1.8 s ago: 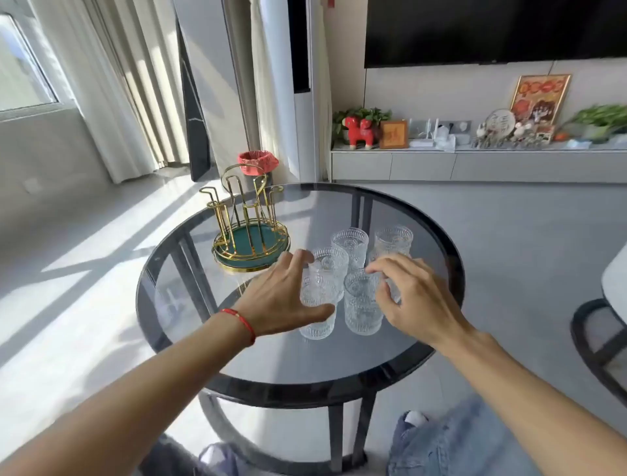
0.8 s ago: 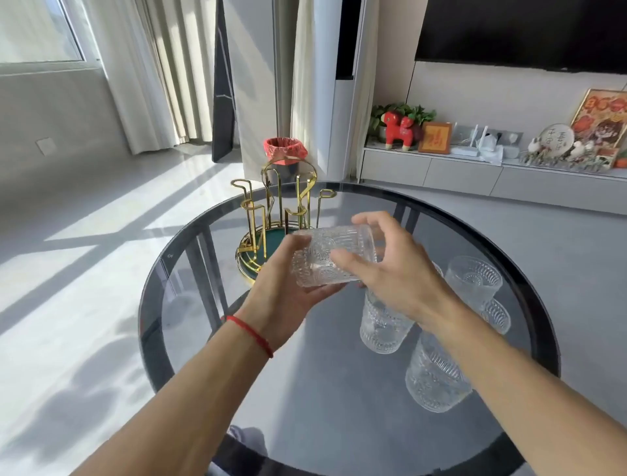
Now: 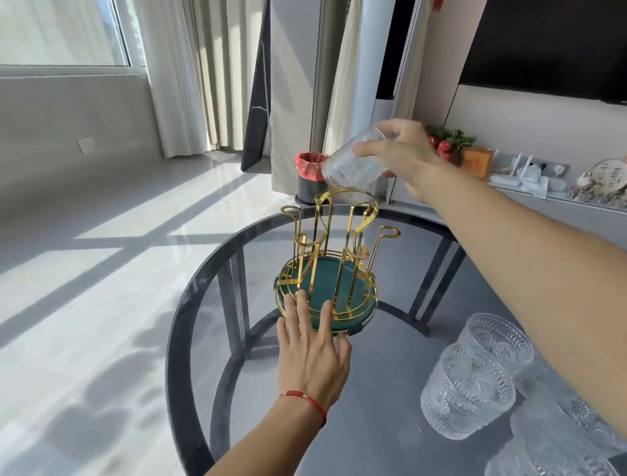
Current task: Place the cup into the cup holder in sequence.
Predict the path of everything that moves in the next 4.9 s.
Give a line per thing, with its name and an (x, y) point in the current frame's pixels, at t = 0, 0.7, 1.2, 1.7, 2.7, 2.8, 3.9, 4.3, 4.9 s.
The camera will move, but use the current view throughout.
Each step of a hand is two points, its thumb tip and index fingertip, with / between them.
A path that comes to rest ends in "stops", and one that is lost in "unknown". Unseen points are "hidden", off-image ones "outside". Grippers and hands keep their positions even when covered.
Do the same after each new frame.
clear ribbed glass cup: (355, 162) (320, 221) stops
clear ribbed glass cup: (465, 391) (465, 391) (465, 391) (465, 391) (430, 329) (450, 316) (365, 220) (361, 223) (362, 225)
left hand: (341, 330)/(325, 298) (340, 337)/(327, 301) (342, 341)/(322, 304) (505, 419)/(447, 342) (394, 294)/(415, 308) (365, 295)/(376, 319) (357, 353)/(352, 318) (356, 353)/(353, 317) (463, 448)/(470, 387)
right hand: (353, 148)/(373, 127) (320, 212)/(306, 196) (392, 187)/(383, 183) (539, 343)/(516, 329) (438, 359)/(458, 301) (459, 330)/(478, 282) (372, 224)/(359, 186) (375, 234)/(356, 195) (545, 365)/(515, 353)

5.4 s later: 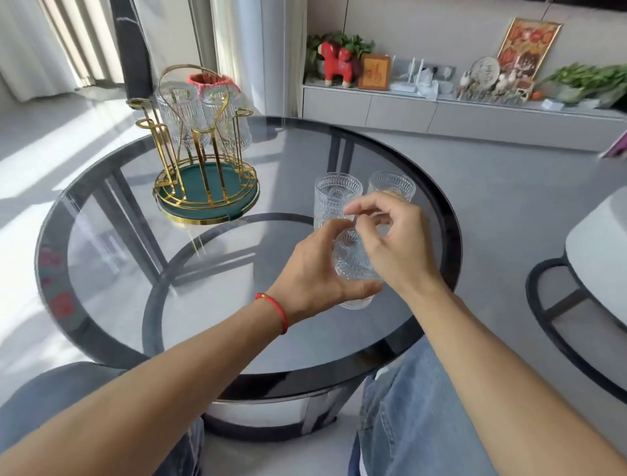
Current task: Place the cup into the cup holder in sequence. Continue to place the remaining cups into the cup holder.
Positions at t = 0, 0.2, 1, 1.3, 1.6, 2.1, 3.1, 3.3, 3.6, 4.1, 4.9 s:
clear ribbed glass cup: (355, 267) (342, 260) (266, 207) (247, 174) (150, 46) (130, 76) (146, 129) stops
clear ribbed glass cup: (394, 233) (394, 233) (394, 233) (394, 233) (394, 233) (394, 233) (394, 233) (394, 233) (394, 233) (386, 238) (304, 222)
left hand: (379, 282)/(357, 223) (370, 271)/(346, 218) (236, 191)/(251, 196) (212, 240)/(214, 211) (222, 246)/(224, 211) (219, 246)/(214, 221) (205, 234)/(210, 229) (208, 222)/(215, 216) (250, 234)/(261, 224) (302, 248)/(313, 234) (304, 211)/(292, 196)
right hand: (365, 219)/(347, 213) (351, 217)/(338, 210) (267, 211)/(281, 181) (249, 176)/(259, 136) (127, 16)/outside (84, 48)/(109, 11) (138, 120)/(132, 101) (188, 166)/(174, 141) (289, 237)/(273, 217) (371, 244)/(397, 222) (309, 230)/(324, 194)

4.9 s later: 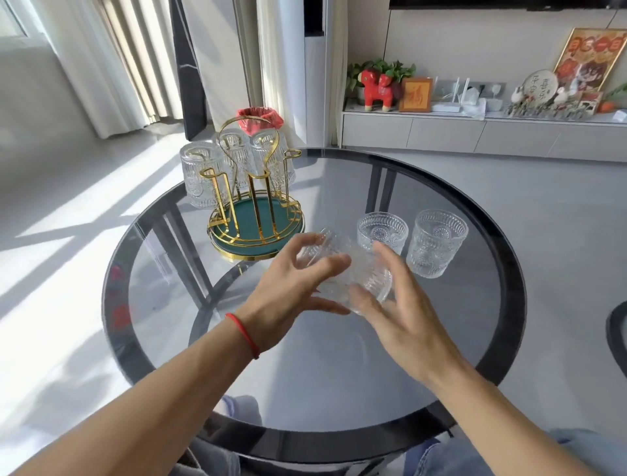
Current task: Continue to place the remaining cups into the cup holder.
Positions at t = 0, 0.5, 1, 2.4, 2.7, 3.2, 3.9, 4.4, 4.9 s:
clear ribbed glass cup: (348, 270) (310, 223) (310, 138) (291, 180) stops
clear ribbed glass cup: (382, 238) (382, 238) (382, 238) (382, 238) (382, 238) (384, 245) (323, 250) (262, 168) (215, 170)
left hand: (349, 265)/(335, 241) (264, 213)/(297, 234) (304, 274)/(295, 246) (302, 273)/(290, 241) (331, 280)/(324, 240) (402, 253)/(372, 209) (296, 243)/(310, 243) (263, 271)/(264, 246) (270, 280)/(266, 257)
right hand: (354, 284)/(368, 241) (310, 231)/(326, 194) (307, 126)/(329, 97) (317, 200)/(307, 172) (373, 266)/(357, 268) (409, 271)/(408, 282) (344, 239)/(339, 248) (266, 150)/(294, 134) (188, 157)/(212, 121)

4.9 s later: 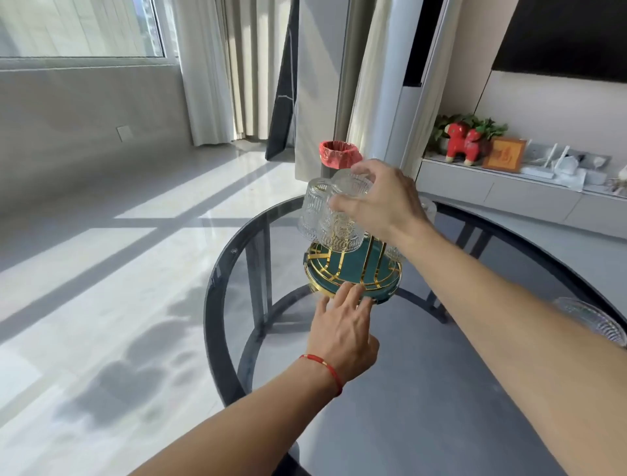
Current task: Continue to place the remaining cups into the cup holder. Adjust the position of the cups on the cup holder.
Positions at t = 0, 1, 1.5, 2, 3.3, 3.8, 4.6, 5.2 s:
clear ribbed glass cup: (345, 211) (336, 239) stops
clear ribbed glass cup: (590, 324) (590, 324) (572, 341) (517, 340) (426, 227) (385, 241) (381, 260) (381, 260)
left hand: (368, 332)/(365, 304) (421, 350)/(436, 330) (466, 357)/(489, 347) (505, 350)/(457, 302) (375, 338)/(377, 302) (372, 337)/(373, 303) (381, 333)/(372, 288) (378, 342)/(371, 301)
right hand: (329, 196)/(353, 165) (480, 302)/(480, 282) (544, 333)/(600, 328) (484, 353)/(506, 303) (429, 208)/(448, 177) (371, 223)/(390, 194) (439, 252)/(437, 231) (410, 263)/(407, 222)

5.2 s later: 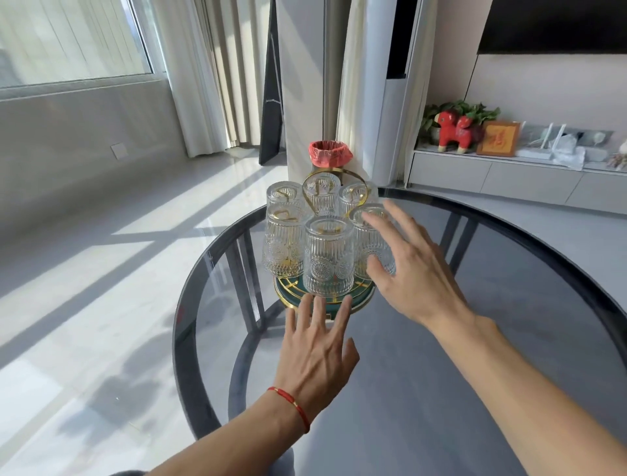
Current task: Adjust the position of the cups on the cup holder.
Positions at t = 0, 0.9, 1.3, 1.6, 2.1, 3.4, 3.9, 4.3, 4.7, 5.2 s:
left hand: (347, 340)/(340, 299) (342, 340)/(340, 299) (342, 338)/(340, 296) (341, 337)/(341, 294) (345, 343)/(344, 298) (351, 349)/(344, 307) (350, 348)/(345, 310) (348, 349)/(346, 314) stops
right hand: (371, 257)/(365, 216) (394, 256)/(382, 213) (393, 256)/(380, 215) (395, 258)/(381, 217) (341, 275)/(328, 223) (347, 286)/(330, 236) (343, 269)/(329, 234) (276, 244)/(275, 205) (274, 253)/(262, 216) (283, 249)/(264, 215)

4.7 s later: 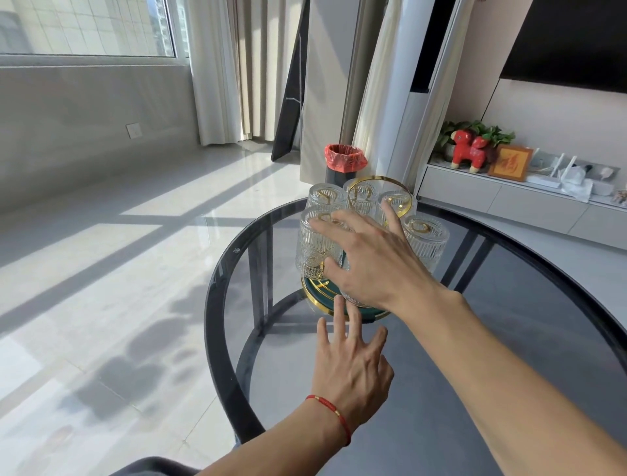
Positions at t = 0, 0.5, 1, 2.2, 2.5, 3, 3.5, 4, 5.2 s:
left hand: (376, 355)/(378, 325) (378, 354)/(379, 322) (378, 356)/(375, 329) (376, 356)/(369, 326) (376, 356)/(367, 328) (376, 359)/(366, 331) (374, 362)/(366, 332) (374, 360)/(366, 330) (375, 358)/(366, 327)
right hand: (323, 254)/(311, 216) (330, 251)/(313, 215) (327, 205)/(316, 185) (331, 177)/(338, 195) (335, 167)/(320, 180) (367, 148)/(358, 189) (359, 148)/(351, 192) (357, 145)/(352, 179) (369, 137)/(356, 180)

